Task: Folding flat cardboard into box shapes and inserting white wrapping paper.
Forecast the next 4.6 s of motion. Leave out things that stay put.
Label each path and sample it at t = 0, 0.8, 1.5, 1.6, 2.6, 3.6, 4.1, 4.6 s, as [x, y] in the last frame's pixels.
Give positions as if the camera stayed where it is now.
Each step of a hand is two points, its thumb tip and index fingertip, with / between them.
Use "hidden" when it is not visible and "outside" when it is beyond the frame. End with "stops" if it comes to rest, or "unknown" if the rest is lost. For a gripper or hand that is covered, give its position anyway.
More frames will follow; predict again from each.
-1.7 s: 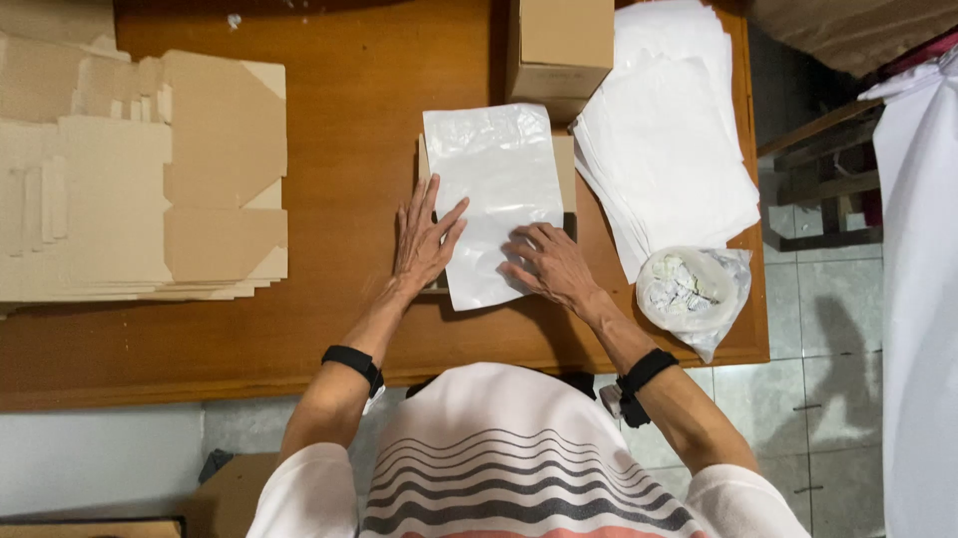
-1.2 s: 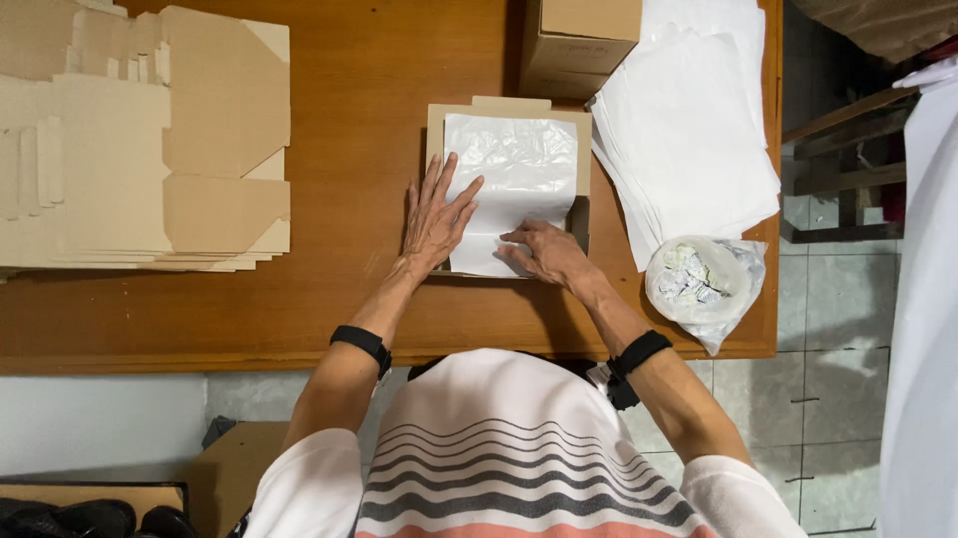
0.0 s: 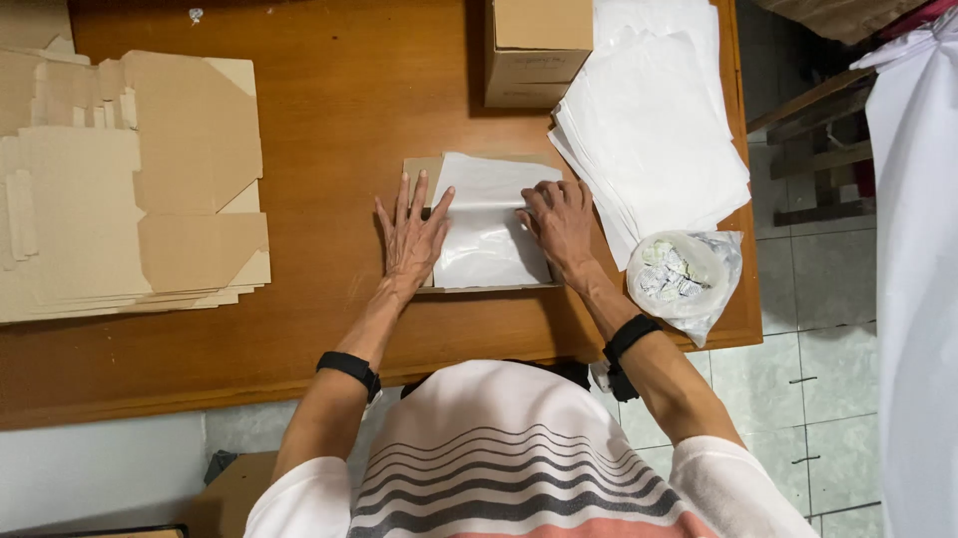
white wrapping paper sheet: [494, 221] [486, 217] [489, 217] [489, 217] [489, 217] [493, 229] [493, 245] [494, 239]
small white sachet: hidden hidden hidden [664, 267] [607, 235] hidden hidden hidden
left hand: [453, 226]/[455, 193] [453, 228]/[452, 195] [439, 217]/[452, 196] [440, 216]/[451, 195] [427, 222]/[412, 177] [437, 210]/[427, 216] [441, 223]/[412, 195] [422, 244]/[404, 223]
right hand: [519, 218]/[522, 192] [506, 258]/[484, 241] [650, 251]/[658, 250] [644, 270]/[658, 270] [614, 242]/[611, 237] [547, 209]/[562, 180] [543, 245]/[548, 189] [574, 225]/[584, 196]

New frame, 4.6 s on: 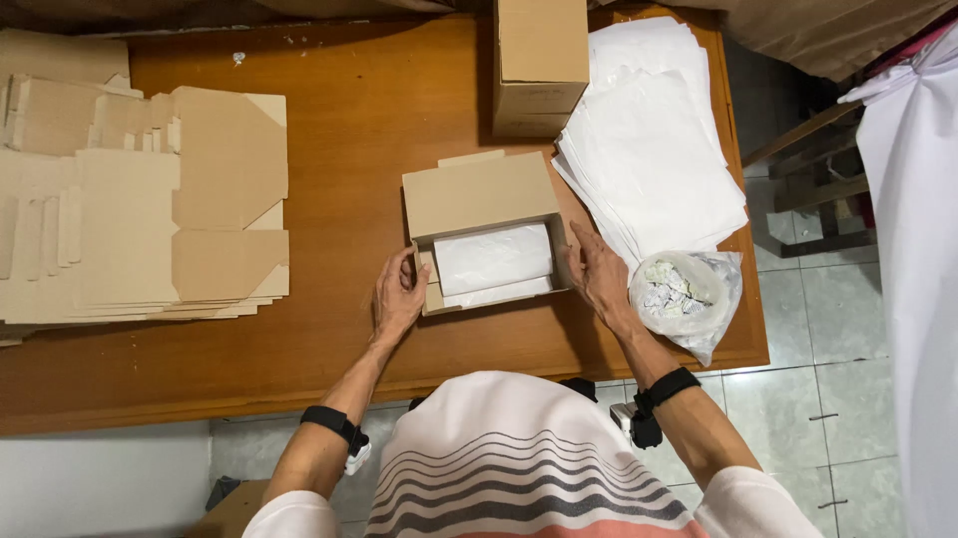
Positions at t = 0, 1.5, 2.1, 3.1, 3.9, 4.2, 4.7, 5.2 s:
brown cardboard box: [488, 247] [489, 244] [493, 243] [491, 263] [490, 266] [489, 266] [487, 261] [477, 236]
left hand: [427, 267]/[411, 248] [438, 288]/[417, 247] [438, 294]/[417, 249] [473, 314]/[473, 265] [468, 312]/[469, 270] [469, 314]/[471, 275] [465, 309]/[473, 270] [445, 269]/[453, 249]
right hand: [567, 249]/[575, 222] [561, 276]/[561, 252] [567, 236]/[563, 213] [510, 313]/[504, 264] [517, 311]/[514, 269] [515, 313]/[510, 273] [513, 308]/[504, 272] [530, 241]/[539, 208]

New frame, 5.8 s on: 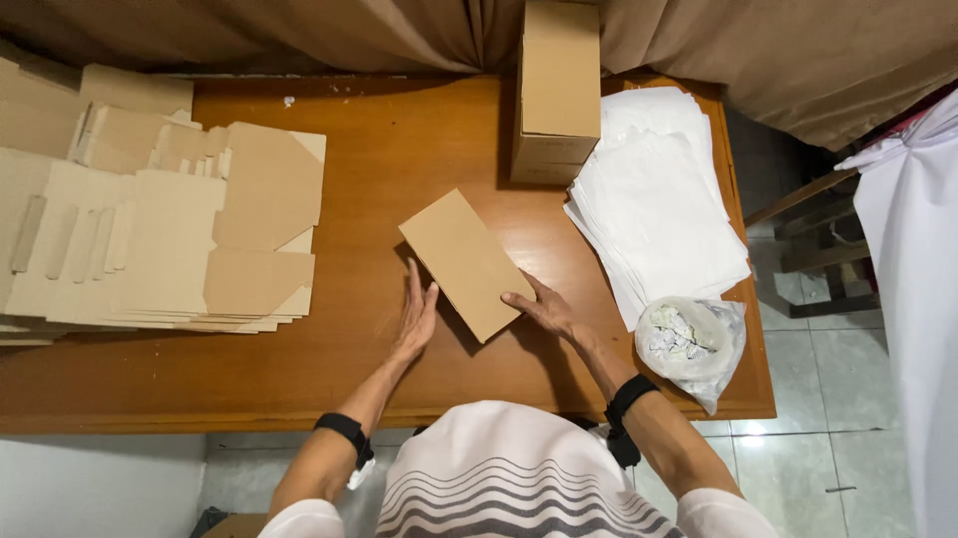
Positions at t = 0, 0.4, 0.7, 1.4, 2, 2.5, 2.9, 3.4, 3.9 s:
brown cardboard box: [467, 265] [456, 208] [529, 89] [584, 28] [575, 37] [570, 62] stops
brown folding cardboard box: [229, 224] [229, 224] [229, 224] [229, 224] [229, 224] [229, 224] [229, 224] [237, 227] [342, 250]
left hand: [435, 283]/[417, 259] [456, 265]/[430, 230] [505, 156]/[477, 117] [566, 65]/[531, 49] [544, 66]/[524, 62] [516, 125]/[511, 136] [505, 133]/[501, 144] [335, 272]/[297, 254] [387, 338]/[366, 310]
right hand: [504, 297]/[518, 269] [505, 265]/[525, 227] [570, 167]/[586, 131] [624, 64]/[629, 55] [619, 67]/[614, 72] [633, 125]/[595, 147] [621, 139]/[592, 158] [562, 185]/[550, 201] [515, 267]/[522, 264]

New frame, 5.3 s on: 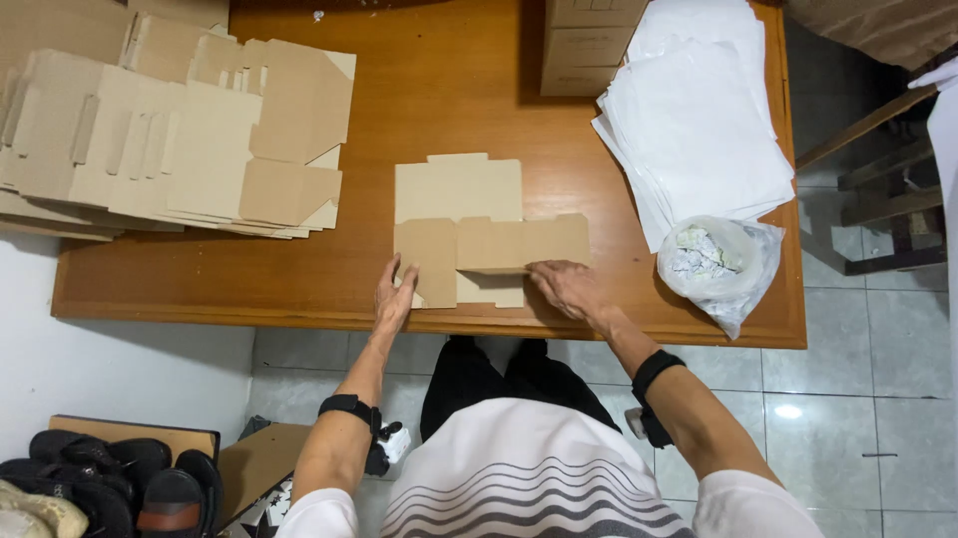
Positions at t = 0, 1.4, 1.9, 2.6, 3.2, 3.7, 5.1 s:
brown folding cardboard box: [479, 239] [479, 157] [497, 172] [489, 167] [506, 161] [504, 158] [500, 155]
left hand: [419, 264]/[397, 254] [432, 154]/[433, 143] [416, 164]/[423, 167] [446, 211]/[407, 173] [464, 211]/[447, 177] [467, 194]/[442, 161] [466, 184]/[424, 152]
right hand: [532, 280]/[532, 263] [510, 142]/[519, 113] [544, 207]/[556, 202] [519, 239]/[519, 198] [587, 207]/[603, 187] [551, 182]/[558, 175] [541, 166]/[581, 138]

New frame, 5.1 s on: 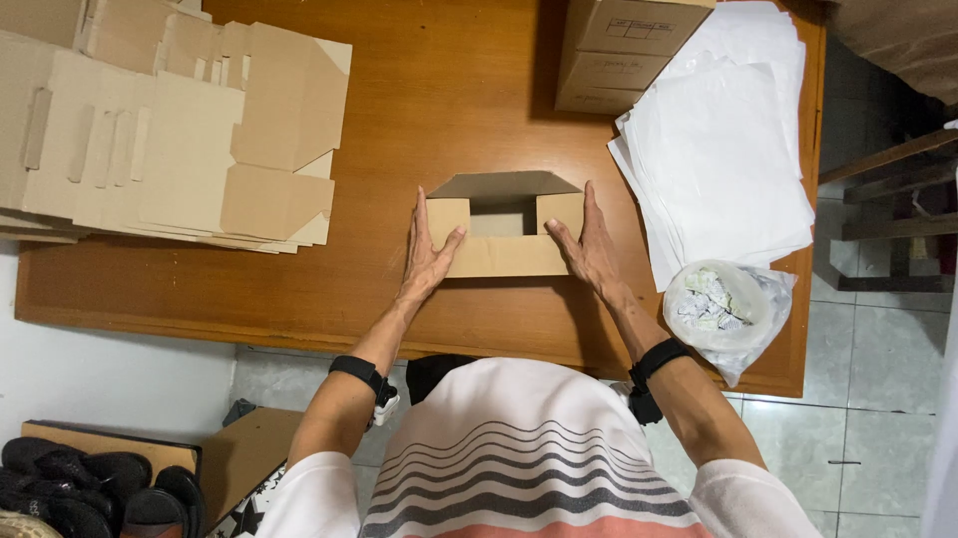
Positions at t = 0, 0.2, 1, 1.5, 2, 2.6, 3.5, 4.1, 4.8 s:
brown folding cardboard box: [504, 227] [503, 231] [503, 236] [503, 232] [493, 206] [491, 205] [506, 210] [506, 211] [492, 216]
left hand: [465, 230]/[418, 188] [460, 226]/[428, 189] [470, 232]/[424, 186] [431, 210]/[417, 212] [362, 201]/[383, 217] [404, 224]/[401, 220] [417, 208]/[415, 210] [435, 214]/[431, 205] [417, 228]/[412, 200]
right hand: [549, 221]/[593, 183] [559, 218]/[585, 183] [544, 221]/[577, 185] [591, 201]/[586, 222] [606, 191]/[580, 198] [568, 219]/[570, 222] [580, 227]/[589, 219] [579, 226]/[583, 215] [667, 229]/[694, 212]

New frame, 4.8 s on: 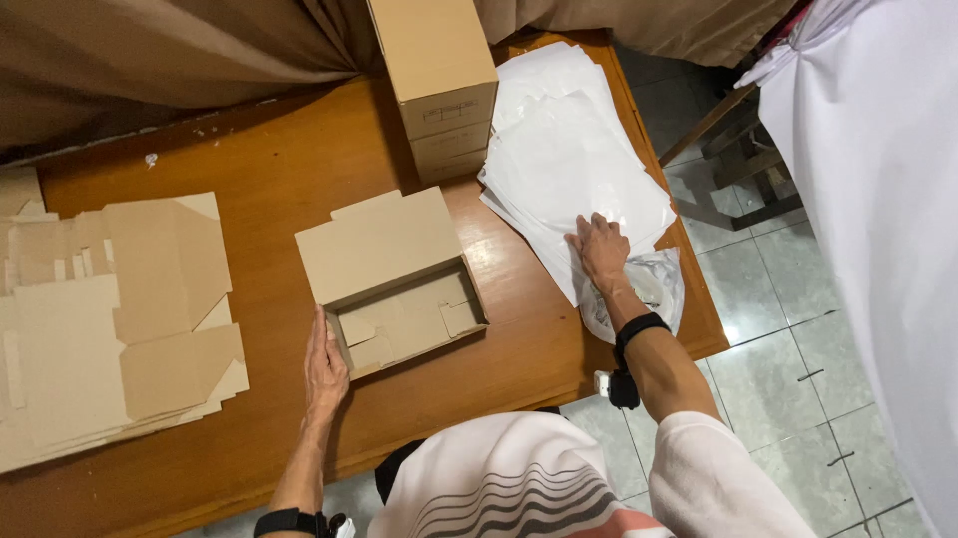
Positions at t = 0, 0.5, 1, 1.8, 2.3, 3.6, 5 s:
white wrapping paper sheet: [584, 179] [578, 177] [417, 267] [404, 290] [401, 300] [414, 290] [417, 286]
left hand: [330, 331]/[319, 305] [328, 330]/[317, 303] [329, 322]/[319, 297] [364, 313]/[360, 296] [361, 308]/[366, 290] [392, 331]/[372, 278] [375, 310]/[336, 271]
right hand: [567, 240]/[583, 217] [560, 208]/[565, 211] [388, 307]/[392, 310] [414, 330]/[398, 297] [440, 289]/[429, 276] [421, 348]/[403, 306] [613, 297]/[619, 293]

